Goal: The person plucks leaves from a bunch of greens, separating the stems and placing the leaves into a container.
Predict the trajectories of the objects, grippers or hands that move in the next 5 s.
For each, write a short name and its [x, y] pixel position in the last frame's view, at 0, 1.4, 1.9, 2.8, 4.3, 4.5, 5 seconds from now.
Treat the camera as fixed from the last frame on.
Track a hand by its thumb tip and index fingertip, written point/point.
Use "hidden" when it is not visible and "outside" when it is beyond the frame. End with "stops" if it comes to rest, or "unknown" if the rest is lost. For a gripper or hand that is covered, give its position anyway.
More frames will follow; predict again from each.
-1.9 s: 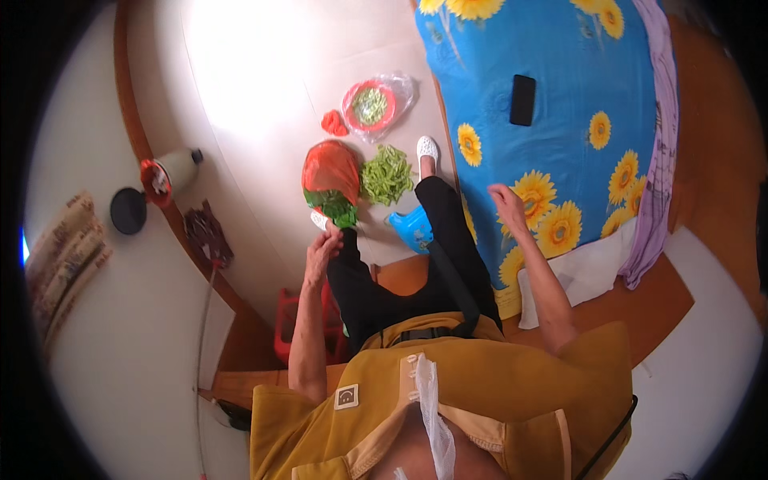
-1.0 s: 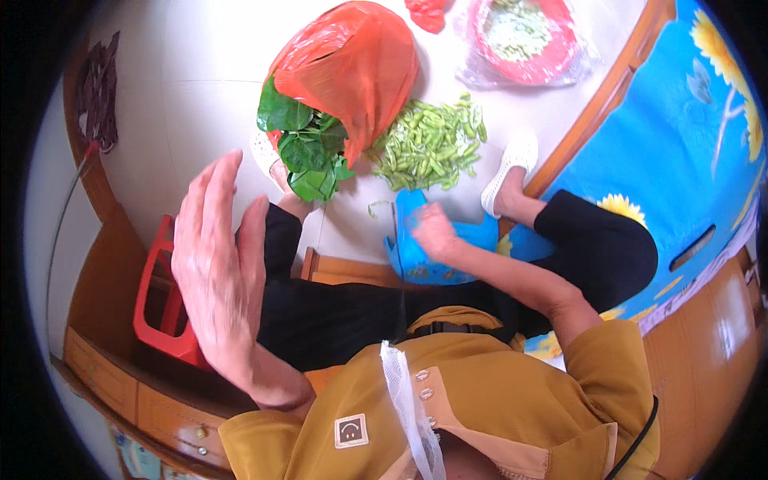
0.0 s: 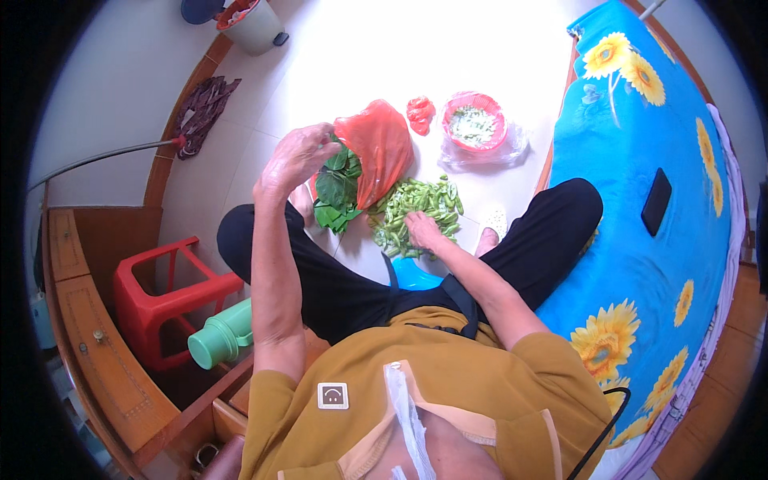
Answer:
large red plastic bag: [374, 146] [368, 142] [360, 144] [363, 148] [365, 155] stops
pile of leafy greens: [337, 188] [337, 188] [337, 188] [337, 173] [359, 165] [351, 167] [353, 170]
left hand: [336, 145]/[331, 131] [399, 187]/[403, 176] [387, 191]/[390, 183] [336, 189]/[329, 189] [315, 196]/[318, 190] [311, 196]/[312, 197] [338, 181]/[338, 172]
right hand: [413, 234]/[408, 220] [455, 156]/[457, 151] [390, 151]/[384, 134] [330, 187]/[342, 165] [367, 165]/[365, 157] [361, 164]/[357, 160] [372, 165]/[374, 157]

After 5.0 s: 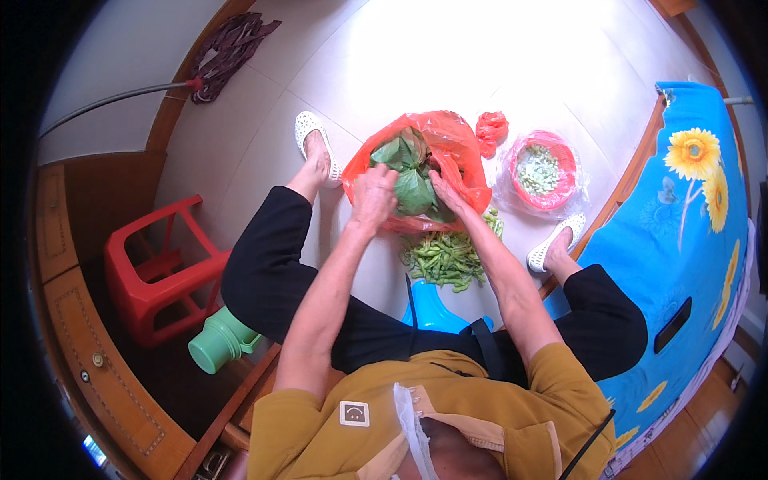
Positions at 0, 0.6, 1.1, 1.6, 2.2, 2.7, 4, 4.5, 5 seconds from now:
pile of leafy greens: [408, 178] [408, 182] [408, 185] [415, 185] [412, 181] [390, 165] stops
pink basket lined with clear plastic: [540, 170] [540, 170] [540, 170] [540, 170] [540, 170] [540, 170] [540, 170] [540, 172] [521, 197]
leafy green sprig: hidden hidden hidden hidden [410, 170] [379, 191] [441, 226] [436, 180] [466, 228]
left hand: [389, 190]/[393, 179] [395, 200]/[397, 179] [392, 199]/[394, 178] [411, 170]/[413, 169] [406, 167]/[405, 163] [358, 184]/[357, 181] [437, 237]/[439, 217] [433, 187]/[431, 157] [458, 234]/[473, 208]
right hand: [428, 173]/[431, 160] [418, 162]/[421, 165] [438, 166]/[436, 166] [462, 253]/[465, 245] [527, 236]/[521, 238] outside [490, 219]/[492, 207] [510, 188]/[516, 187] [495, 197]/[494, 190]

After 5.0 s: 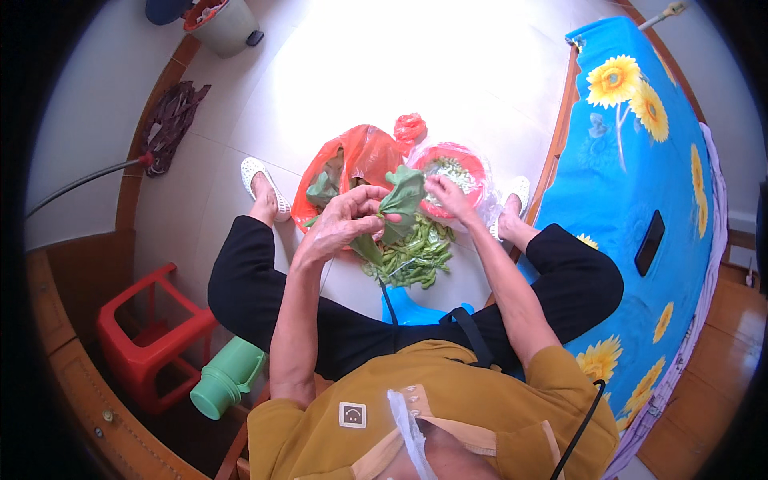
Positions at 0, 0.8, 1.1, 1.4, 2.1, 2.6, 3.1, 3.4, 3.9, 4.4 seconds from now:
leafy green sprig: [389, 214] [416, 231] [420, 232] [413, 221] [417, 219] [412, 223] [415, 225] [410, 216] [405, 213] [403, 211]
left hand: [382, 220]/[391, 195] [412, 222]/[416, 216] [420, 233]/[421, 228] [413, 224]/[410, 220] [417, 222]/[414, 215] [413, 209]/[414, 213] [419, 216]/[420, 219] [409, 201]/[412, 205] [406, 198]/[406, 197] [403, 198]/[405, 192]
right hand: [426, 187]/[425, 182] [460, 250]/[452, 213] [440, 235]/[430, 223] [433, 220]/[429, 220] [427, 220]/[431, 216] [425, 214]/[421, 215] [430, 216]/[429, 223] [433, 214]/[429, 217] [423, 211]/[418, 218] [427, 207]/[422, 211]

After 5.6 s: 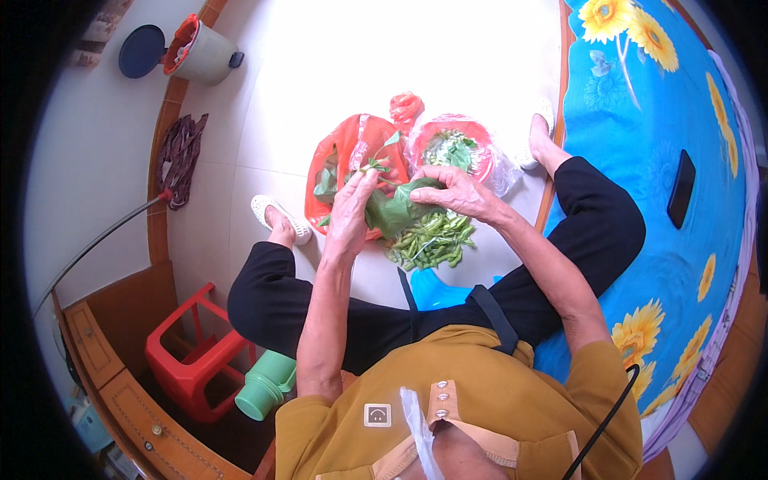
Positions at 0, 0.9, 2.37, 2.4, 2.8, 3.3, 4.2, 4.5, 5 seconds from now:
leafy green sprig: [382, 182] [401, 197] [394, 201] [394, 201] [387, 197] [386, 197] [368, 193] [340, 193] [248, 249]
handful of green leaves: hidden hidden hidden hidden [421, 189] [418, 191] [423, 198] [400, 189] [320, 239]
left hand: [374, 173]/[389, 167] [414, 204]/[410, 188] [406, 197]/[408, 197] [406, 198]/[408, 198] [405, 193]/[407, 196] [401, 188]/[402, 192] [381, 181]/[381, 183] [343, 176]/[346, 178] [245, 224]/[247, 221]
right hand: [413, 197]/[409, 193] [420, 206]/[416, 194] [422, 178]/[426, 187] [423, 176]/[426, 186] [418, 199]/[420, 204] [418, 198]/[417, 205] [413, 190]/[411, 197] [388, 178]/[384, 182] [302, 228]/[311, 235]

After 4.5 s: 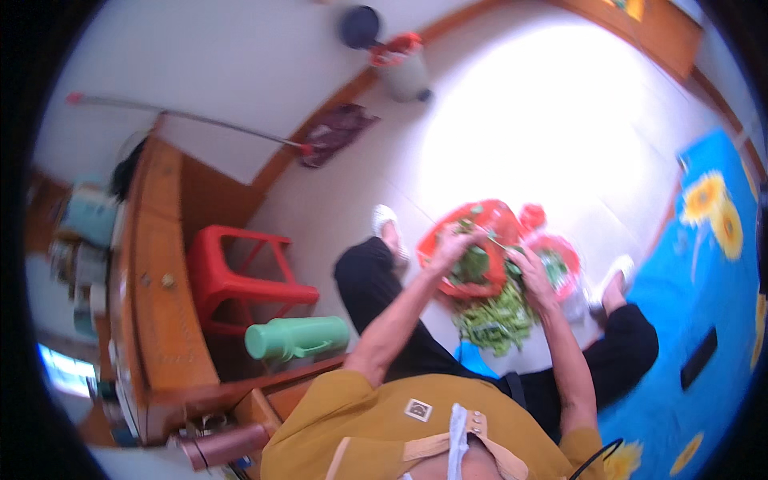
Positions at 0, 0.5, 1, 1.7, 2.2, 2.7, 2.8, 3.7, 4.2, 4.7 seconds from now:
leafy green sprig: [473, 242] [399, 229] [381, 213] [452, 233] [452, 243] [456, 237] [454, 240] [499, 254] [473, 234] [469, 235]
handful of green leaves: [514, 264] [456, 258] [475, 254] hidden hidden hidden hidden hidden hidden hidden
left hand: [481, 233]/[481, 236] [411, 213]/[409, 213] [389, 198]/[389, 199] [462, 224]/[461, 220] [468, 232]/[468, 227] [476, 240]/[470, 223] [473, 240]/[470, 225] [498, 241]/[501, 240] [475, 223]/[477, 216] [471, 234]/[471, 220]
right hand: [511, 252]/[505, 253] [453, 242]/[451, 251] [473, 236]/[464, 242] [455, 255]/[458, 253] [464, 256]/[455, 247] [472, 246]/[466, 242] [470, 250]/[467, 250] [515, 270]/[509, 269] [480, 239]/[474, 235] [479, 240]/[473, 235]

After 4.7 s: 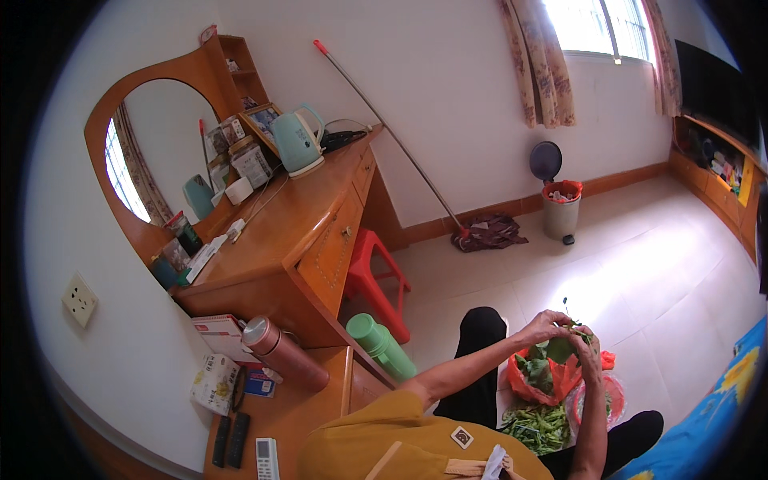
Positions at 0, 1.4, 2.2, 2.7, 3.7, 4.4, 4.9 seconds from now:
leafy green sprig: [568, 332] [586, 377] [584, 375] [586, 370] [585, 371] [582, 353] [543, 395]
handful of green leaves: hidden [580, 400] [574, 401] [577, 392] [575, 395] [564, 407] [597, 400]
left hand: [569, 333]/[572, 326] [588, 380]/[592, 381] [586, 376]/[588, 374] [586, 370]/[588, 371] [590, 374]/[589, 373] [584, 352]/[583, 351] [548, 402]/[549, 397]
right hand: [574, 335]/[571, 333] [591, 386]/[587, 388] [583, 389]/[580, 391] [585, 381]/[582, 384] [584, 380]/[580, 383] [575, 399]/[572, 399] [609, 397]/[622, 404]

